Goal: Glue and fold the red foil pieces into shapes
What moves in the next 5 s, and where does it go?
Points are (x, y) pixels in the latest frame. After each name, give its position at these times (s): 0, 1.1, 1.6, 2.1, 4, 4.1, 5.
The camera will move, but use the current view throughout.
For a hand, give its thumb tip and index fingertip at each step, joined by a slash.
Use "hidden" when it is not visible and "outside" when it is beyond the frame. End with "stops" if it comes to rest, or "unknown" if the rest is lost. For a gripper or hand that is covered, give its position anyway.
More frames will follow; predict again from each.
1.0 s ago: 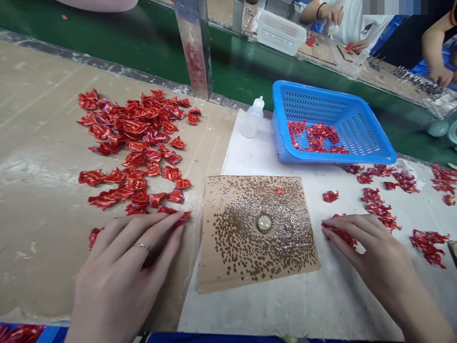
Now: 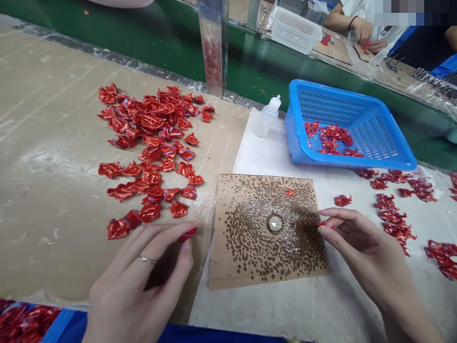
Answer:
red foil piece: (188, 234) (196, 230) (264, 249) (270, 251) (333, 208) stops
small red foil piece: (321, 224) (276, 224) (294, 250) (278, 250) hidden hidden hidden
red foil piece: hidden hidden hidden hidden (133, 238) (138, 237) (181, 251)
left hand: (183, 241)/(195, 228) (186, 242)/(196, 225) (255, 257)/(259, 261) (262, 258)/(266, 268) (145, 239)/(135, 228) (144, 243)/(138, 233) (173, 253)/(186, 246)
right hand: (318, 224)/(314, 216) (283, 223)/(270, 226) (295, 243)/(294, 245) (282, 247)/(277, 247) (343, 244)/(336, 238) (341, 241)/(335, 235) (282, 223)/(274, 222)

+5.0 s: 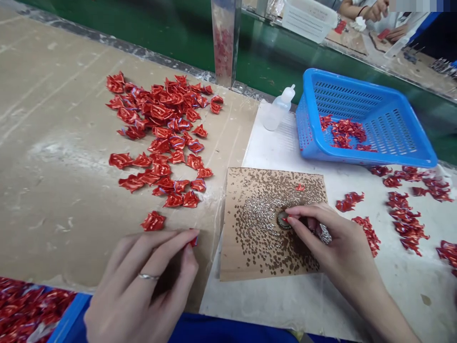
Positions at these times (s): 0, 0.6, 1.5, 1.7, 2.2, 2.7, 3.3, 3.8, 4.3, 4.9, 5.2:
red foil piece: (191, 242) (254, 248) (260, 244) (262, 244) (279, 249) (284, 253) (348, 223) (375, 206) stops
small red foil piece: (291, 218) (309, 234) (296, 216) (304, 222) (315, 254) (294, 253) hidden hidden hidden hidden hidden
red foil piece: (154, 221) (154, 221) (154, 221) (154, 221) (154, 221) (154, 221) (154, 221) (154, 221) (165, 230) (178, 240) (180, 241)
small red foil piece: hidden hidden hidden hidden hidden hidden hidden hidden hidden (317, 228) (290, 220)
left hand: (183, 244)/(197, 237) (239, 250)/(254, 243) (247, 250)/(262, 242) (251, 251)/(267, 244) (266, 255)/(282, 245) (278, 260)/(290, 246) (263, 258)/(270, 236) unknown
right hand: (292, 218)/(284, 217) (313, 230)/(305, 222) (301, 218)/(290, 213) (306, 221)/(300, 215) (315, 252)/(317, 247) (298, 255)/(299, 250) (353, 222)/(362, 222) (386, 227)/(380, 224) (357, 239)/(349, 237) (321, 228)/(317, 224) (297, 220)/(287, 217)

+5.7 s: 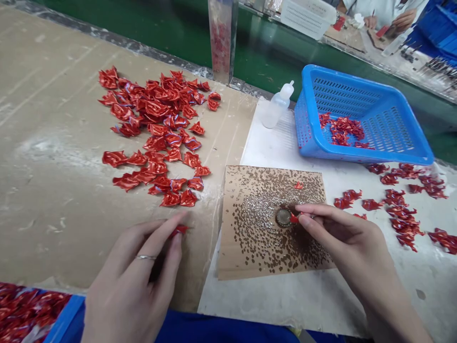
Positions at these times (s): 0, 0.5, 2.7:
red foil piece: (180, 230) hidden (383, 218)
small red foil piece: (293, 218) (315, 235) hidden
right hand: (299, 216)/(293, 211) (311, 226)/(307, 223) (356, 235)/(348, 228)

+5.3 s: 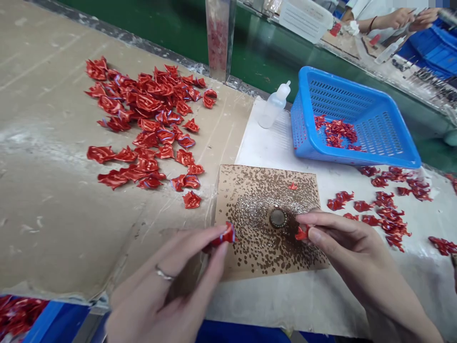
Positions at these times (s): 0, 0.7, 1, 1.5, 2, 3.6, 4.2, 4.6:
red foil piece: (226, 234) (269, 241) (269, 241) (276, 242) (326, 181) stops
small red foil piece: (302, 232) (282, 243) (276, 243) hidden hidden hidden hidden hidden
red foil piece: (191, 200) (191, 200) (191, 200) (191, 200) (191, 200) (176, 236) (172, 240) (170, 242)
small red foil piece: hidden hidden hidden hidden hidden hidden (336, 227) (291, 220)
left hand: (226, 248)/(231, 235) (262, 251)/(266, 252) (260, 253)/(268, 254) (266, 255)/(278, 258) (189, 208)/(182, 185) (179, 238)/(181, 220) unknown
right hand: (297, 228)/(293, 220) (283, 243)/(283, 235) (280, 242)/(274, 240) (286, 239)/(287, 242) (338, 180)/(333, 179) (344, 234)/(336, 227) (336, 226)/(334, 224) (300, 221)/(292, 216)

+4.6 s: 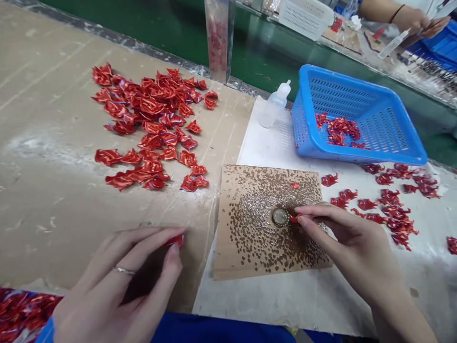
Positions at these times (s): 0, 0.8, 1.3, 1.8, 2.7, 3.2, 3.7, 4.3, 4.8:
red foil piece: (176, 241) (199, 230) (273, 246) (275, 244) (386, 239) stops
small red foil piece: (293, 219) (297, 224) (297, 249) (281, 245) hidden hidden hidden hidden hidden
red foil piece: hidden hidden hidden hidden hidden (160, 201) (169, 221) (187, 225) (230, 234)
small red foil piece: hidden hidden hidden hidden hidden hidden (344, 225) (286, 215) (298, 227)
left hand: (178, 242)/(181, 231) (195, 241)/(196, 227) (261, 251)/(268, 245) (265, 251)/(275, 248) unknown
right hand: (303, 219)/(294, 215) (297, 219)/(298, 218) (301, 246)/(303, 238) (285, 248)/(282, 239) (395, 232)/(397, 235) (349, 209)/(339, 210) (342, 226)/(345, 218) (291, 217)/(284, 213) (296, 224)/(302, 223)

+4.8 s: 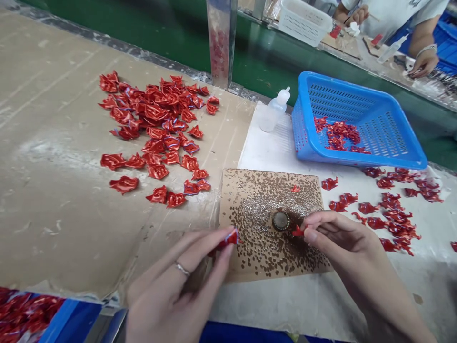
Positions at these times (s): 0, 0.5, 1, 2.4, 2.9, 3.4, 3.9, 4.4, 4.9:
red foil piece: (230, 238) (277, 249) (277, 247) (363, 192) stops
small red foil piece: (298, 232) (289, 252) (283, 249) hidden hidden hidden hidden hidden hidden
red foil piece: (157, 195) (157, 195) (157, 195) (164, 197) (171, 211) (180, 227) (178, 227) (205, 226) (269, 247)
small red foil piece: hidden hidden hidden hidden hidden (305, 223) (282, 220) (307, 243) (288, 253)
left hand: (225, 247)/(231, 233) (269, 258)/(272, 263) (266, 261)/(276, 269) (174, 205)/(169, 185) unknown
right hand: (296, 228)/(301, 227) (295, 253)/(297, 249) (289, 252)/(287, 256) (370, 208)/(362, 213) (355, 217)/(353, 224) (310, 222)/(302, 217) (289, 220)/(278, 218) (302, 237)/(304, 234) (290, 254)/(292, 251)

